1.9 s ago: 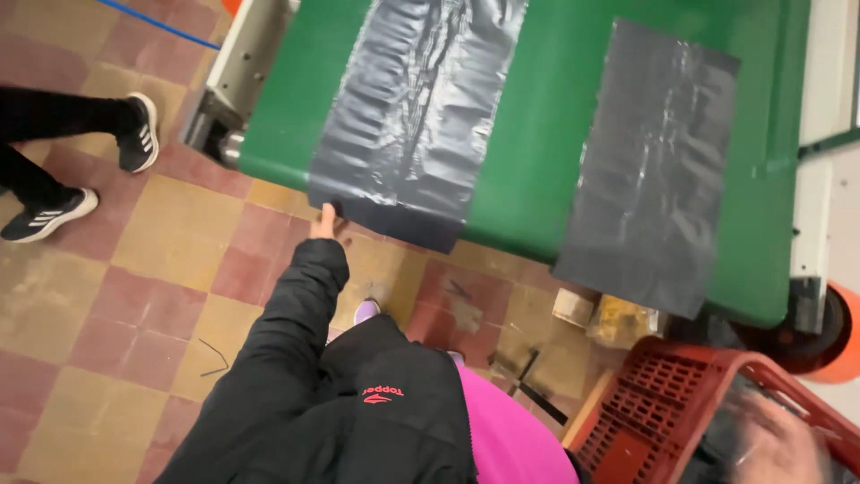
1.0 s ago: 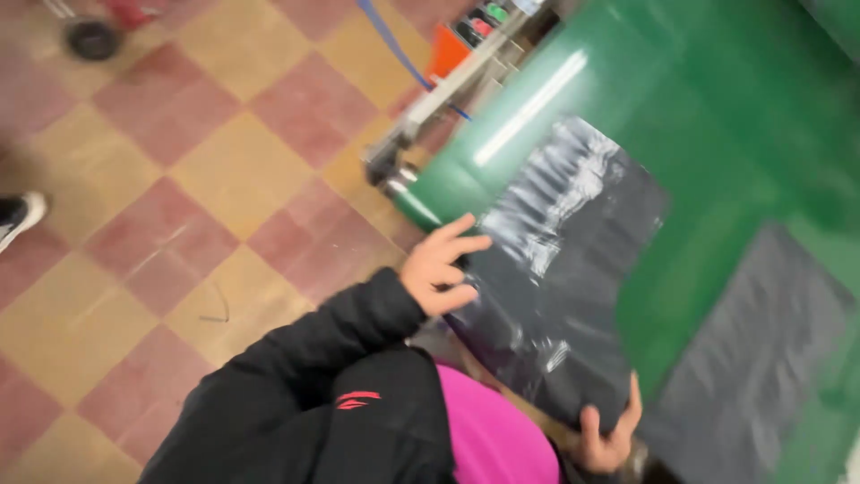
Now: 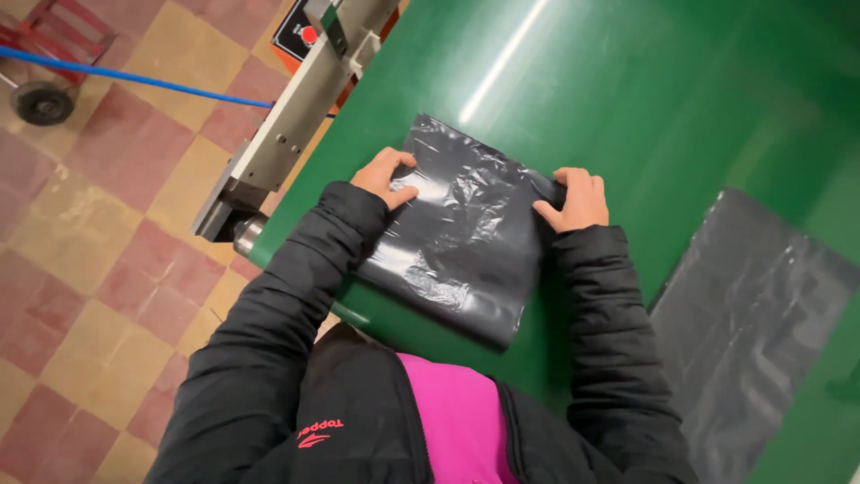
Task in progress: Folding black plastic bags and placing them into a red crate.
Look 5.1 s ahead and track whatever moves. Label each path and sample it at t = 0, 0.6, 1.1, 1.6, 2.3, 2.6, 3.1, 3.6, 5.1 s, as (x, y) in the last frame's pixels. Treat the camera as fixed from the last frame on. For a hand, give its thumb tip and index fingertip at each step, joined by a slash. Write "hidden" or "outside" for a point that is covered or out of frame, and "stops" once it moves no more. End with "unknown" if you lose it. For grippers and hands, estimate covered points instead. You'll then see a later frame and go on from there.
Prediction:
black plastic bag: (457, 231) (455, 256) (433, 275) (431, 290) (486, 301) (491, 332) (506, 311) stops
black plastic bag: (746, 329) (746, 329) (746, 329) (746, 329) (746, 329) (746, 329) (710, 382) (667, 337) (653, 358)
left hand: (414, 190)/(410, 164) (407, 172)/(450, 191) (362, 263)/(357, 214) (370, 300)/(366, 298) (470, 275)/(450, 260) (488, 324)/(486, 292) (599, 482)/outside (738, 323)/(733, 309) (651, 330)/(640, 302)
right hand: (541, 202)/(560, 175) (515, 246)/(515, 243) (461, 323)/(457, 324) (405, 336)/(403, 312) (488, 328)/(489, 320) (483, 404)/(480, 385) (571, 476)/(580, 470) (816, 420)/(831, 407) (711, 463)/(716, 451)

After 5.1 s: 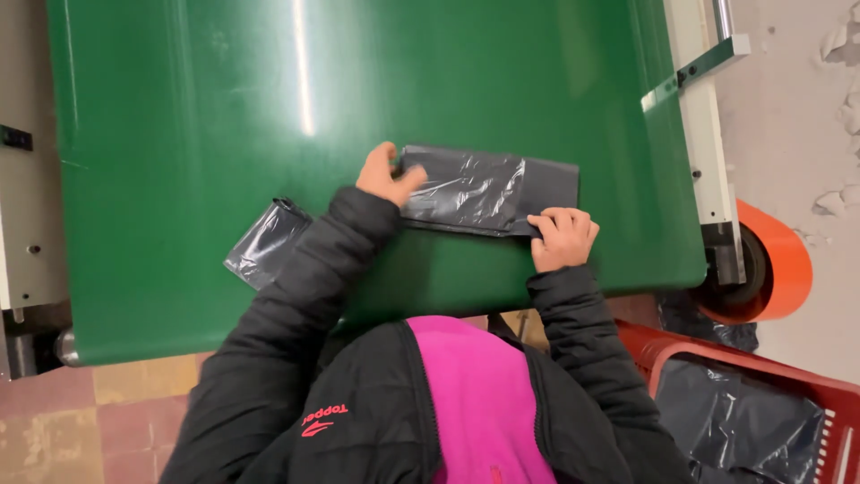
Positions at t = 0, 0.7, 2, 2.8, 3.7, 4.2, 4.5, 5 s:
black plastic bag: (266, 243) (266, 243) (293, 257) outside (667, 479) hidden hidden hidden
black plastic bag: (486, 192) (521, 217) (335, 233) outside (660, 462) hidden hidden hidden
black plastic bag: hidden hidden hidden hidden (337, 199) (337, 199) (184, 243) (221, 225)
left hand: (418, 171)/(409, 157) (489, 193)/(480, 221) (276, 232)/(252, 215) outside outside (380, 386)/(380, 355) (223, 351)/(181, 339) (193, 335)/(205, 342)
right hand: (540, 234)/(532, 222) (515, 273)/(512, 261) (323, 266)/(345, 244) outside outside (441, 430)/(450, 403) (341, 336)/(354, 318) (358, 314)/(366, 305)

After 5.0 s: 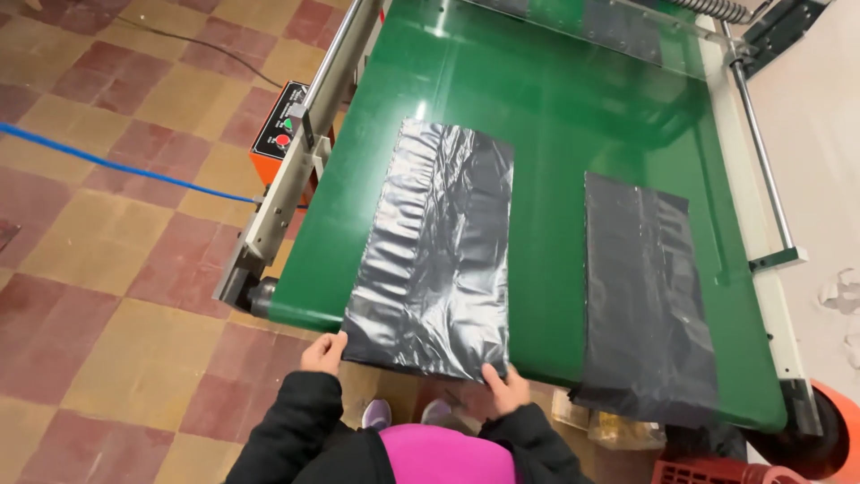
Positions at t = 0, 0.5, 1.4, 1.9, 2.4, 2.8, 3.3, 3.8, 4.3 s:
black plastic bag: (437, 249) (459, 227) (458, 216) (446, 232) (450, 241) (472, 259) (477, 269) (463, 265) (463, 265)
black plastic bag: (645, 296) (645, 296) (645, 296) (645, 296) (645, 296) (645, 296) (645, 296) (634, 293) (614, 314)
left hand: (346, 333)/(347, 344) (387, 214)/(399, 213) (439, 192)/(440, 174) (352, 201)/(399, 209) (392, 275)/(397, 246) (433, 281)/(429, 284) (456, 249)/(441, 245) (593, 376)/(624, 370) (641, 355)/(641, 354)
right hand: (486, 367)/(488, 363) (561, 255)/(541, 245) (487, 194)/(494, 182) (487, 254)/(484, 247) (477, 282)/(473, 269) (436, 310)/(426, 295) (488, 294)/(477, 288) (565, 410)/(562, 395) (691, 415)/(707, 406)

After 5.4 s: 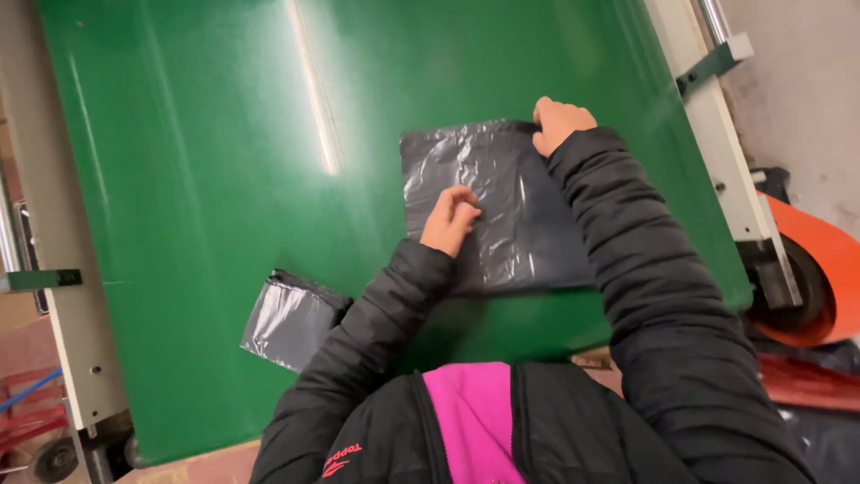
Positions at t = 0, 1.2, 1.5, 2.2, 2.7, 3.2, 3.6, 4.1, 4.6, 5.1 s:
black plastic bag: (293, 320) (293, 320) (293, 320) (344, 309) (341, 312) (430, 414) outside outside hidden hidden
black plastic bag: (497, 208) (520, 285) (547, 265) (336, 303) (332, 312) (437, 429) outside outside outside hidden
left hand: (466, 204)/(462, 188) (501, 276)/(500, 286) (513, 252)/(495, 249) (263, 331)/(251, 319) (287, 313)/(261, 302) (410, 460)/(424, 457) outside outside outside (296, 452)/(275, 429)
right hand: (537, 136)/(542, 122) (522, 339)/(511, 323) (567, 292)/(559, 274) (360, 329)/(367, 307) (330, 335)/(358, 300) (461, 479)/(469, 444) outside outside outside (342, 466)/(317, 446)

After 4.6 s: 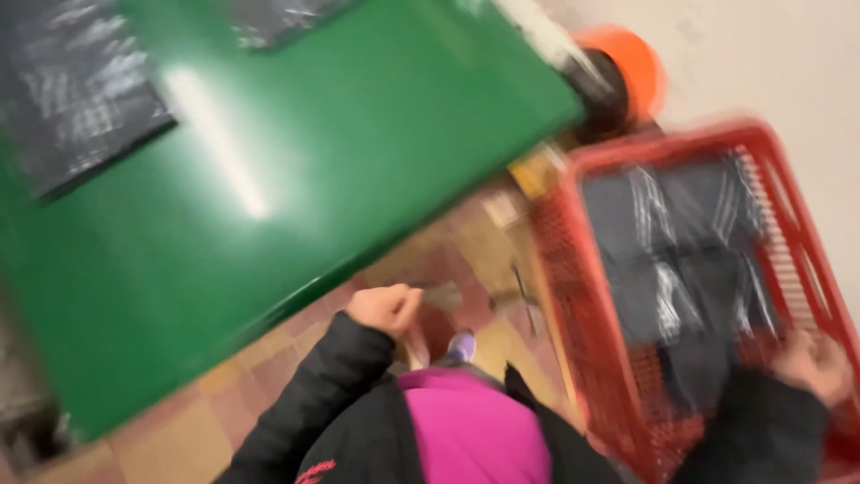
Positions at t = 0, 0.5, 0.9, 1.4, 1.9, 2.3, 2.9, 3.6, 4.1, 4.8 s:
black plastic bag: (74, 87) (74, 87) (105, 298) (163, 249) (132, 224) (121, 228) (96, 288) (202, 255) (223, 247) (219, 240)
black plastic bag: (285, 16) (285, 16) (285, 16) (285, 16) (285, 16) (285, 16) (285, 16) (285, 16) (285, 16) (371, 61)
left hand: (419, 293)/(402, 306) (229, 348)/(198, 320) (190, 417)/(193, 400) (84, 257)/(100, 266) (93, 254)/(79, 263) (180, 224)/(157, 204) (87, 332)/(74, 307) (195, 262)/(215, 270) (200, 251)/(184, 247) (400, 202)/(407, 190)
right hand: (781, 324)/(798, 324) (272, 332)/(235, 303) (294, 340)/(282, 335) (157, 157)/(156, 148) (170, 153)/(159, 136) (158, 163)/(149, 155) (205, 282)/(199, 283) (247, 297)/(232, 290) (300, 265)/(288, 267) (489, 211)/(490, 196)

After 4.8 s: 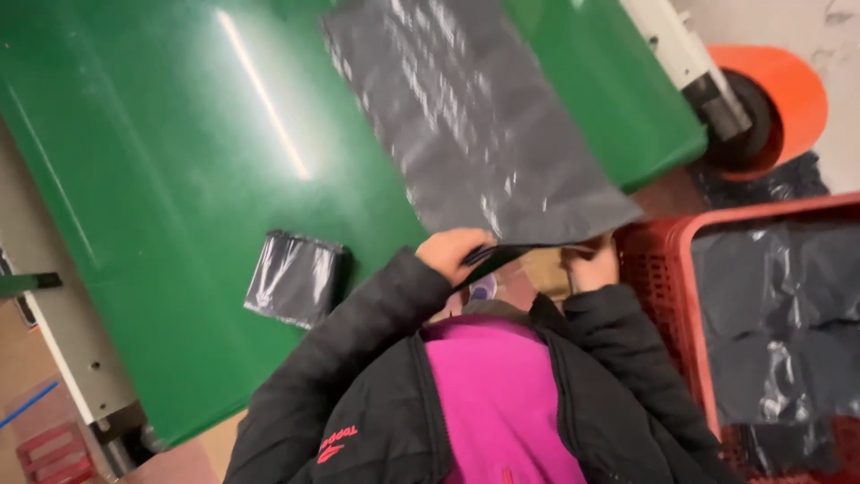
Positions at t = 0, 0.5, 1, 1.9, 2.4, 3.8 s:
black plastic bag: (470, 121) (456, 156) (451, 157) (461, 186) (466, 186) (453, 211)
left hand: (478, 256)/(487, 244) (363, 125)/(366, 120) (355, 119)/(337, 118) (411, 241)/(377, 212) (433, 250)/(430, 252) (368, 250)/(350, 252)
right hand: (566, 252)/(568, 235) (506, 64)/(504, 42) (456, 65)/(452, 32) (516, 200)/(504, 189) (503, 217)/(483, 194) (439, 244)/(451, 208)

